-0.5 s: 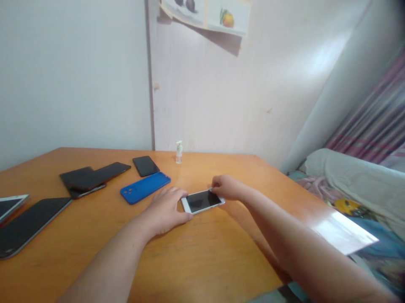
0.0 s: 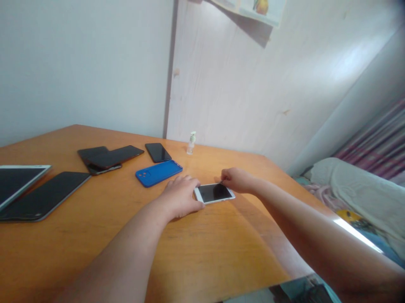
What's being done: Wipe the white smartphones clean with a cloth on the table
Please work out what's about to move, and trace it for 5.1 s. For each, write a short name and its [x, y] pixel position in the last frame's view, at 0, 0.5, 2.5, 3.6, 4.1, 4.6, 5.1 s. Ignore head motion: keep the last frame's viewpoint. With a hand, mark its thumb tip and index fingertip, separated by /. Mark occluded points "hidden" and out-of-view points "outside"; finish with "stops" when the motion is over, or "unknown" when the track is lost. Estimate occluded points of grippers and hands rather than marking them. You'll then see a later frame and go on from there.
white smartphone: [214, 194] [215, 188] [185, 188] [164, 213] [156, 215] [158, 210] [162, 210]
small pale wiping cloth: [220, 183] hidden [185, 191] [178, 201] [163, 212] [167, 202] [172, 199]
left hand: [203, 206]/[201, 190] [199, 203]/[199, 193] [182, 201]/[179, 192] [152, 235]/[141, 211] [153, 230]/[141, 209] stops
right hand: [224, 184]/[223, 183] [203, 199]/[201, 199] [193, 191]/[193, 192] [181, 201]/[180, 202] [173, 207]/[175, 206] [175, 201]/[176, 200] [178, 198]/[177, 201]

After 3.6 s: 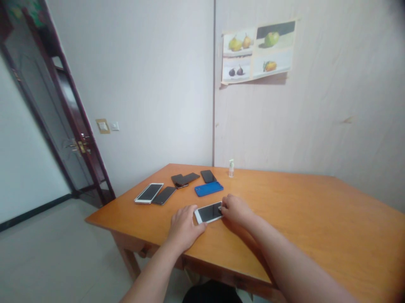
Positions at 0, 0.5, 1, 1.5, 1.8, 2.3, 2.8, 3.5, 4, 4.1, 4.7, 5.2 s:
white smartphone: [210, 212] [206, 212] [207, 210] [209, 210] [205, 209] [225, 199] [225, 199] [225, 199] [225, 199] [225, 199] [213, 208] [212, 208]
small pale wiping cloth: [220, 209] [211, 213] [213, 208] [216, 206] [207, 214] [210, 201] [208, 205] [204, 209] [203, 209] [203, 210] [201, 209] [193, 205]
left hand: [204, 224]/[198, 209] [204, 222]/[198, 208] [204, 219]/[198, 207] [205, 220]/[199, 208] [203, 219]/[198, 207] [202, 210]/[200, 204] [211, 208]/[210, 205] [208, 210]/[204, 208] [208, 211]/[203, 211] [210, 212]/[206, 211] [204, 209]/[199, 211] [194, 205]/[195, 201]
right hand: [222, 208]/[222, 210] [216, 211]/[218, 212] [218, 207]/[219, 208] [220, 206]/[220, 209] [213, 211]/[213, 214] [210, 200]/[211, 203] [209, 208]/[210, 204] [207, 207]/[207, 208] [204, 209]/[207, 211] [204, 208]/[207, 212] [222, 204]/[218, 189] [215, 217]/[217, 198]

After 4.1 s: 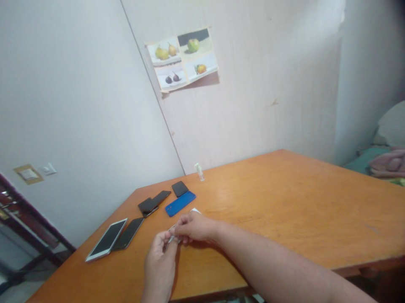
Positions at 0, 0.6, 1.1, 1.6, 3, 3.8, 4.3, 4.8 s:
white smartphone: [194, 211] [185, 226] [184, 227] [185, 225] [187, 225] stops
small pale wiping cloth: [173, 235] [171, 235] [163, 232] [171, 237] [172, 229] [177, 228] [174, 222] [175, 224]
left hand: [179, 235]/[177, 234] [173, 234]/[170, 237] [164, 232]/[166, 226] [174, 238]/[178, 235] [175, 230]/[178, 232] [179, 228]/[181, 228] [177, 224]/[179, 224] [178, 223]/[181, 223]
right hand: [173, 233]/[178, 235] [195, 217]/[189, 201] [191, 235]/[192, 211] [191, 235]/[193, 213] [192, 234]/[194, 217] stops

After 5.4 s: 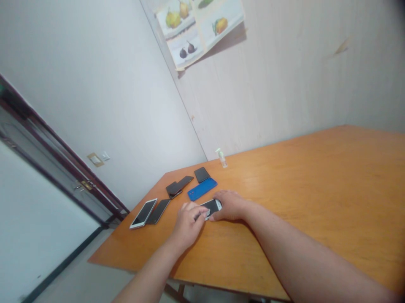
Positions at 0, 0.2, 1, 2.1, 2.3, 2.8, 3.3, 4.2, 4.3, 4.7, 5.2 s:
white smartphone: [209, 208] [208, 210] [211, 207] [213, 208] [213, 208] [214, 207] [217, 206] [204, 211] [204, 211] [213, 207] [205, 212]
small pale wiping cloth: [205, 213] [198, 206] [209, 210] [210, 205] [210, 202] [211, 201] [204, 206] [192, 218] [192, 218] [190, 219] [187, 221]
left hand: [204, 211]/[207, 210] [200, 207]/[203, 206] [208, 209]/[211, 209] [210, 204]/[213, 204] [210, 203]/[213, 203] [211, 200]/[214, 200] [217, 203]/[221, 203] [192, 218]/[196, 220] [193, 219]/[196, 220] [215, 211]/[220, 212] [187, 223]/[192, 223]
right hand: [210, 221]/[214, 204] [211, 221]/[214, 204] [217, 220]/[217, 207] stops

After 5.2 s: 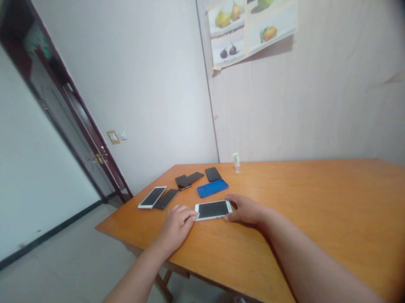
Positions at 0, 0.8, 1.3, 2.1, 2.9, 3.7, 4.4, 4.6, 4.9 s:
white smartphone: [213, 210] [214, 209] [222, 209] [220, 209] [220, 209] [216, 209] [225, 208] [219, 209] [219, 208]
small pale wiping cloth: [196, 215] [196, 215] [221, 213] [214, 209] [213, 208] [208, 206] [227, 206] [215, 210] [218, 213]
left hand: [196, 216]/[200, 218] [197, 215]/[200, 218] [220, 212]/[223, 214] [213, 209]/[216, 211] [212, 209]/[214, 211] [208, 206]/[210, 208] [225, 206]/[228, 210] [215, 210]/[218, 212] [218, 212]/[221, 215]

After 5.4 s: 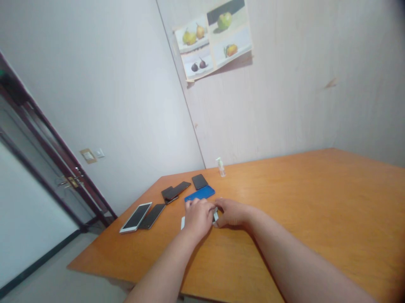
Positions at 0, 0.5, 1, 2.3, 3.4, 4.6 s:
white smartphone: [214, 218] [199, 221] [200, 220] [211, 217] [199, 220] [204, 220]
small pale wiping cloth: [194, 222] [182, 223] [185, 220] [211, 213] [184, 225] [205, 222]
left hand: [212, 208]/[216, 210] [181, 225]/[184, 227] [184, 220]/[186, 222] [210, 213]/[213, 215] [184, 225]/[187, 227] [202, 222]/[203, 219]
right hand: [219, 227]/[213, 216] [219, 228]/[214, 216] [218, 228]/[213, 215] [218, 228]/[214, 216] [218, 228]/[214, 215] [210, 205]/[210, 204]

